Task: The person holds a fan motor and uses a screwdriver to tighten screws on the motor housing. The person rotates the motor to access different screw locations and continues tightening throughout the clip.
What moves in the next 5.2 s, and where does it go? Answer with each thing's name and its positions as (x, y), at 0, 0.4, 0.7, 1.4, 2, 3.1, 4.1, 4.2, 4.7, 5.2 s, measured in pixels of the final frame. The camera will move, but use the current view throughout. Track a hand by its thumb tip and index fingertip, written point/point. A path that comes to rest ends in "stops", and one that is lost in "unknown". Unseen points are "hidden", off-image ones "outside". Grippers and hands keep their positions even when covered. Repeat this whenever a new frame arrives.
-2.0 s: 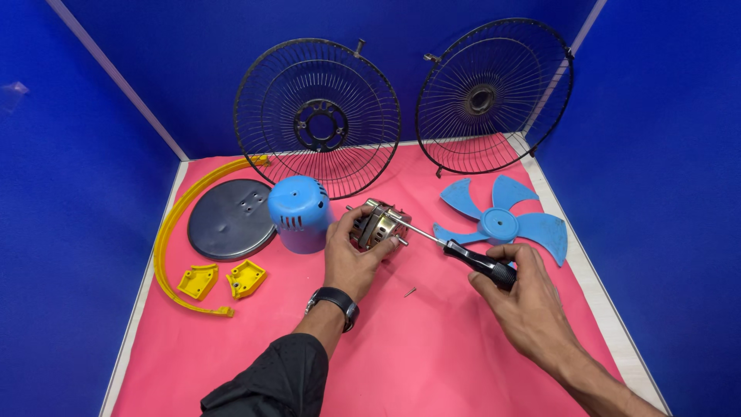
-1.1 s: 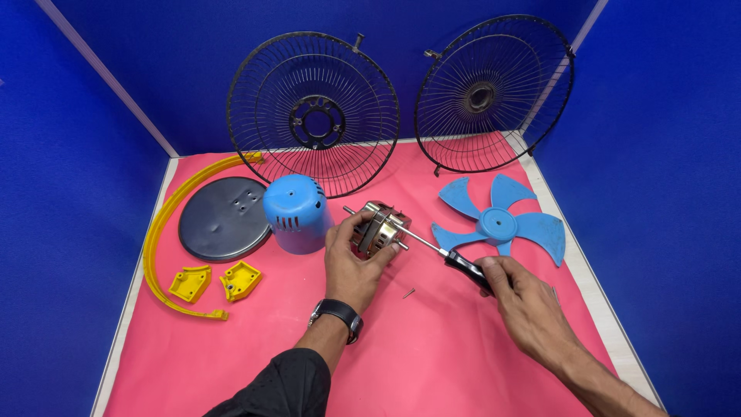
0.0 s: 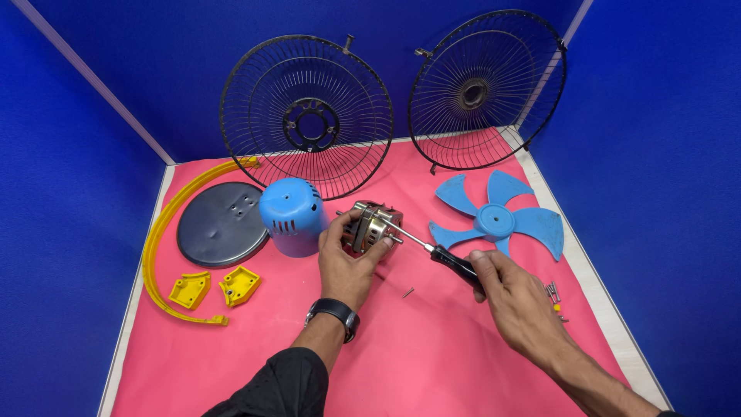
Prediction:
right hand: (476, 258)/(477, 283) (478, 259)/(477, 266) (466, 273)/(485, 259) (473, 260)/(477, 257) (484, 258)/(490, 283) (471, 274)/(489, 253) (475, 252)/(476, 267) (464, 266)/(484, 255) (477, 259)/(480, 256) (469, 257)/(474, 260)

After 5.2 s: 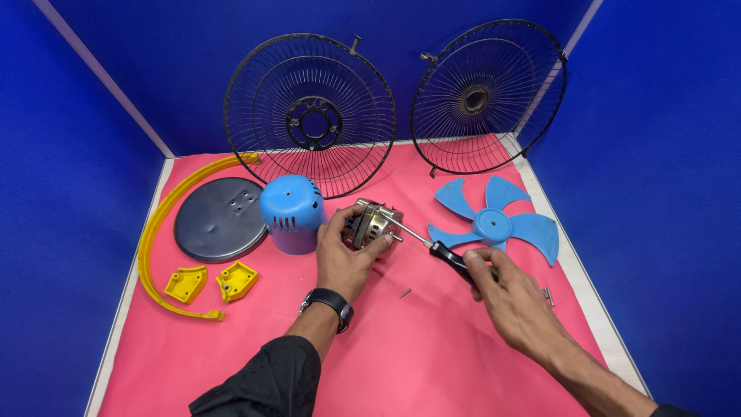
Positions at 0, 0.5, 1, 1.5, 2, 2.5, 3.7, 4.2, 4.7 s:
right hand: (469, 258)/(473, 262) (484, 258)/(480, 278) (483, 252)/(481, 277) (474, 259)/(475, 252) (470, 260)/(475, 258) (470, 267)/(478, 253) (477, 246)/(473, 263) (474, 257)/(479, 286) (483, 242)/(479, 258)

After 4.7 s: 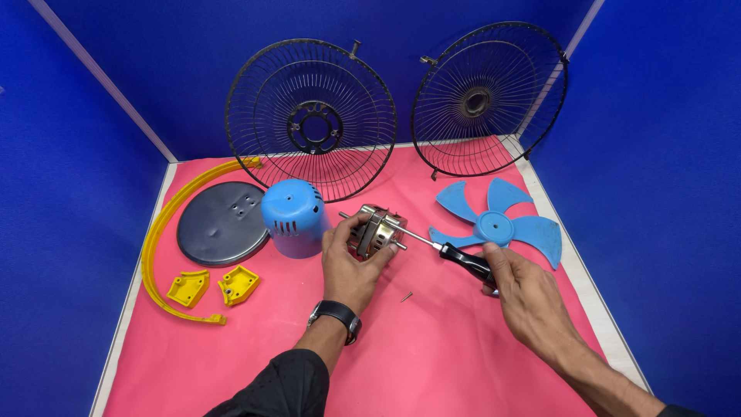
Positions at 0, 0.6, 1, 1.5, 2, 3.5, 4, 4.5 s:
right hand: (486, 247)/(482, 263) (463, 269)/(482, 253) (472, 262)/(474, 264) (479, 250)/(481, 262) (479, 249)/(472, 268) (465, 264)/(468, 240) (452, 263)/(454, 252) (455, 260)/(450, 253)

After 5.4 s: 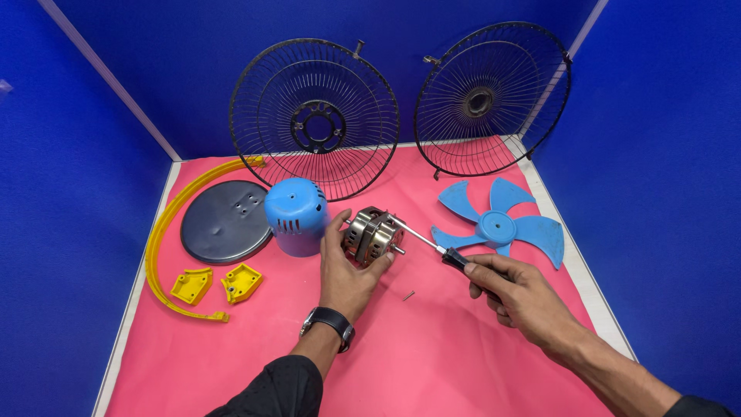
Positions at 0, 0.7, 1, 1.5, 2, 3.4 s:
metal fan motor: (373, 235) (372, 245) (372, 246) (370, 252) (371, 254) (401, 235)
black-handled screwdriver: (450, 256) (440, 255) (442, 259) (442, 266) (443, 278) (468, 276)
left hand: (391, 259)/(347, 213) (401, 262)/(359, 215) (398, 261)/(364, 220) (398, 259)/(347, 231) (399, 262)/(348, 231) (414, 255)/(375, 213)
right hand: (473, 268)/(460, 276) (458, 272)/(445, 270) (455, 274)/(448, 274) (455, 285)/(448, 281) (452, 295)/(452, 295) (478, 297)/(472, 295)

